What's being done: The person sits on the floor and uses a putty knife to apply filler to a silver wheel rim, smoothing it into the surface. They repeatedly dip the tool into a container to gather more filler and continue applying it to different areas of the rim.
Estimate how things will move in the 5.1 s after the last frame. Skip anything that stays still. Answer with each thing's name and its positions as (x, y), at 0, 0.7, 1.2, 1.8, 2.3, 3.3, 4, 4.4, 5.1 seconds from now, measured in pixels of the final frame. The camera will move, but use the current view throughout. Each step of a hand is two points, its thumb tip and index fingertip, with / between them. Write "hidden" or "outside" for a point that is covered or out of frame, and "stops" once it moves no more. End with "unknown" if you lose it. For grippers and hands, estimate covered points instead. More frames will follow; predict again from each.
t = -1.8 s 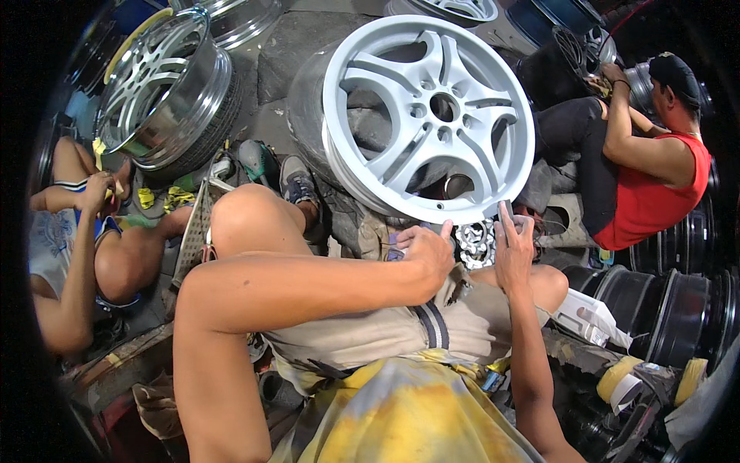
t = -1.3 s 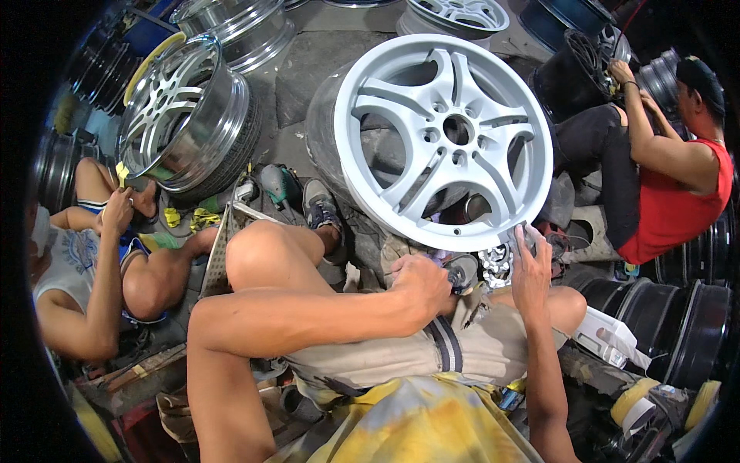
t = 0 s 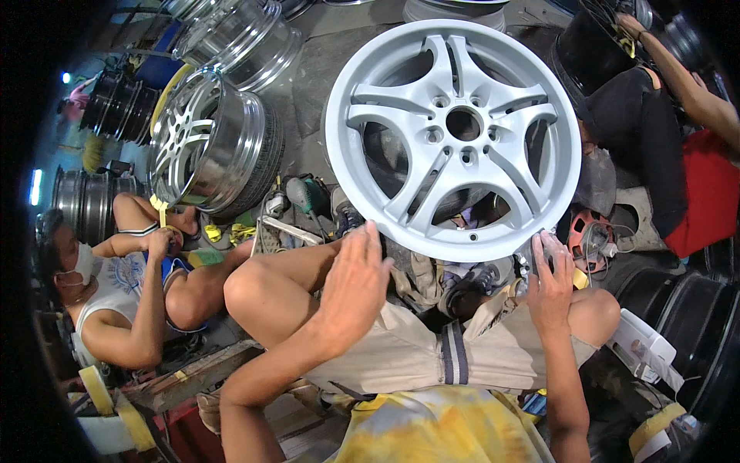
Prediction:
gray sandpaper piece: (545, 244) (547, 242) (553, 235) hidden hidden hidden (585, 207) (553, 238) (478, 299)
left hand: (385, 263)/(372, 226) (348, 227)/(339, 184) (317, 149)/(321, 114) (420, 88)/(402, 85) (423, 71)/(396, 94) (421, 78)/(397, 96) (417, 72)/(400, 82) (507, 199)/(523, 145) (457, 252)/(494, 181)
right hand: (541, 275)/(539, 237) (539, 274)/(539, 237) (541, 269)/(538, 239) (566, 226)/(569, 199) (557, 220)/(561, 193) (558, 221)/(565, 197) (578, 209)/(577, 196) (485, 267)/(491, 261) (476, 299)/(474, 293)

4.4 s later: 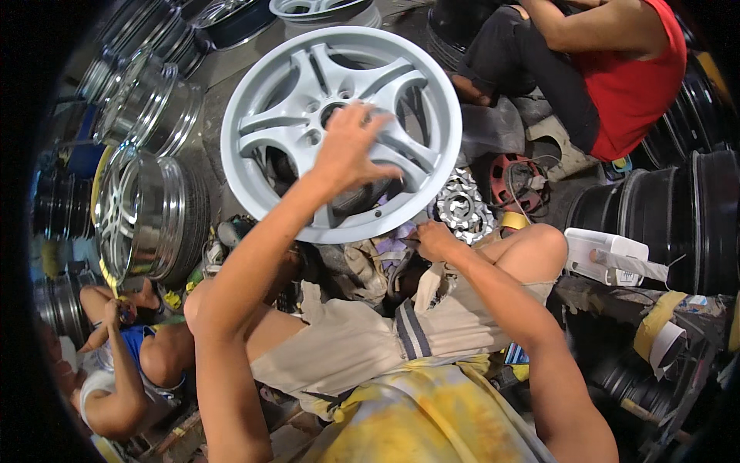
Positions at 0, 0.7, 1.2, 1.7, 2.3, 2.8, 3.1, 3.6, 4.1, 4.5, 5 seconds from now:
gray sandpaper piece: (461, 189) (407, 272) (405, 285) (394, 235) (386, 235) (394, 229) (390, 233) (391, 229) (408, 264) hidden hidden
left hand: (395, 170)/(391, 116) (368, 236)/(376, 160) (371, 236)/(376, 164) (306, 187)/(300, 143) (293, 180)/(287, 149) (296, 181)/(290, 151) (292, 183)/(286, 156) (290, 184)/(284, 158) (312, 203)/(304, 164) (359, 237)/(346, 159) (360, 171)/(349, 130)
right hand: (416, 244)/(421, 236) (404, 273)/(402, 268) (414, 296)/(411, 286) (393, 236)/(411, 239) (385, 239)/(398, 236) (388, 225)/(414, 228) (375, 228)/(402, 221) (375, 226)/(401, 215) (398, 265)/(419, 254) (405, 248)/(401, 218) (408, 233)/(402, 218)

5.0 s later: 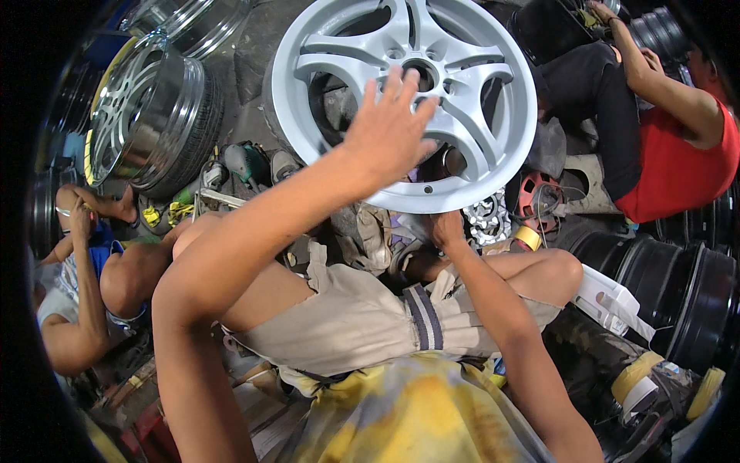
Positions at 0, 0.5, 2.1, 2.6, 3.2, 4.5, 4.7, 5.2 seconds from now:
beige rag: (372, 235) (372, 235) (366, 210) (409, 211) (306, 237) hidden hidden hidden
yellow-brown stained card: hidden hidden hidden hidden (504, 249) (504, 249) (504, 249) (483, 243)
left hand: (430, 141)/(434, 94) (377, 86)/(361, 61) (372, 204)/(371, 189) (402, 208)/(417, 197) (310, 246)/(324, 224) unknown
right hand: (426, 215)/(426, 199) (402, 235)/(405, 226) (533, 274)/(535, 267) (560, 312)/(559, 310) (523, 297)/(523, 295) (495, 349)/(502, 345) (496, 342)/(503, 336) (499, 231)/(497, 228)

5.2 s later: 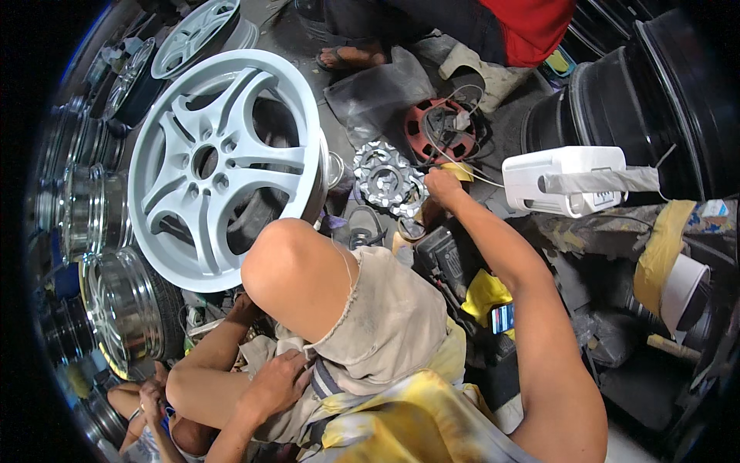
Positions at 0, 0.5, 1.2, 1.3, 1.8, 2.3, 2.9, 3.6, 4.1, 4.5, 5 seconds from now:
yellow-brown stained card: (429, 208) (389, 169) hidden hidden hidden hidden hidden (352, 245) (364, 201) stops
chrome wheel center cap: (388, 179) (388, 179) (388, 179) (388, 179) (371, 164) (366, 156) (366, 147) stops
left hand: (304, 377)/(307, 359) (261, 222)/(267, 214) (274, 278)/(271, 280) (291, 332)/(292, 331) (304, 291)/(302, 282) (309, 278)/(309, 275) (293, 271)/(300, 271) (340, 259)/(346, 265) (360, 243)/(367, 245) unknown
right hand: (433, 187)/(431, 185) (422, 161)/(423, 164) (406, 204)/(400, 179) (413, 215)/(404, 193) (383, 196)/(381, 170) (380, 157)/(370, 135) (421, 194)/(431, 189) (426, 193)/(431, 189) (428, 212)/(430, 205) (446, 201)/(449, 194) (480, 253)/(486, 246)

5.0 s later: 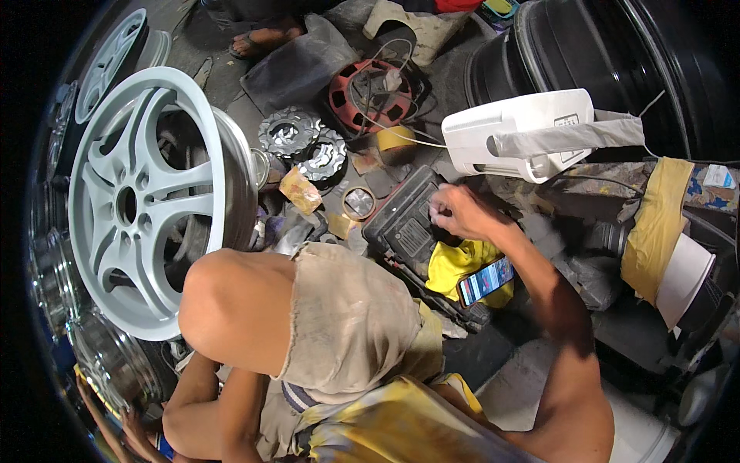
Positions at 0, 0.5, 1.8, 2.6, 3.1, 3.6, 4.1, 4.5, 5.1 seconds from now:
square card with red filler stain: (365, 161) (365, 161) hidden (176, 117) (119, 218) (133, 226) (64, 303) (71, 333) hidden
right hand: (436, 223)/(441, 214) (462, 285)/(461, 282) (364, 161)/(365, 160) (231, 124)/(232, 119) (185, 227)/(150, 226) (196, 225)/(161, 225) (216, 216)/(229, 199) (305, 285)/(302, 277) (343, 303)/(334, 289)

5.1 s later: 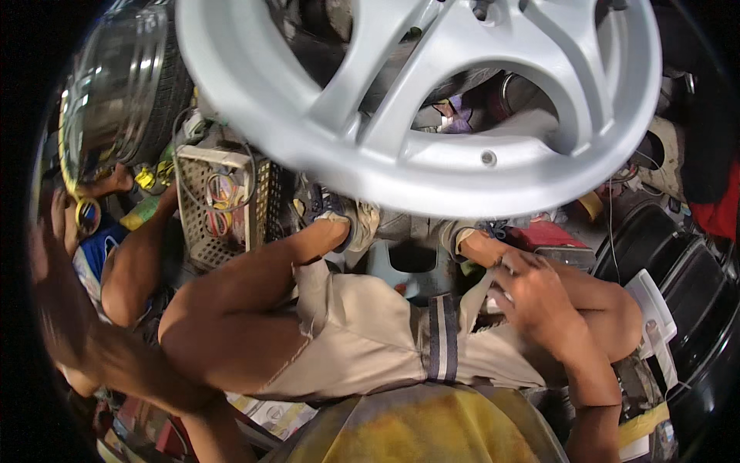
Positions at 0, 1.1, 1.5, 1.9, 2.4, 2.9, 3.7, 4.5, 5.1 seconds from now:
square card with red filler stain: hidden hidden hidden hidden hidden (52, 230) (311, 364) hidden hidden
left hand: (253, 273)/(201, 234) (242, 317)/(207, 295) (254, 316)/(226, 299) (245, 323)/(222, 307) (231, 317)/(212, 307) (194, 327)/(182, 320) (271, 363)/(261, 350) (380, 161)/(382, 145) (492, 227)/(527, 200)
right hand: (497, 295)/(495, 273) (551, 240)/(552, 216) (494, 184)/(494, 161) (469, 181)/(470, 153) (407, 234)/(404, 218) (442, 195)/(457, 164) (420, 180)/(418, 149) (544, 130)/(561, 129) (544, 116)/(528, 114)

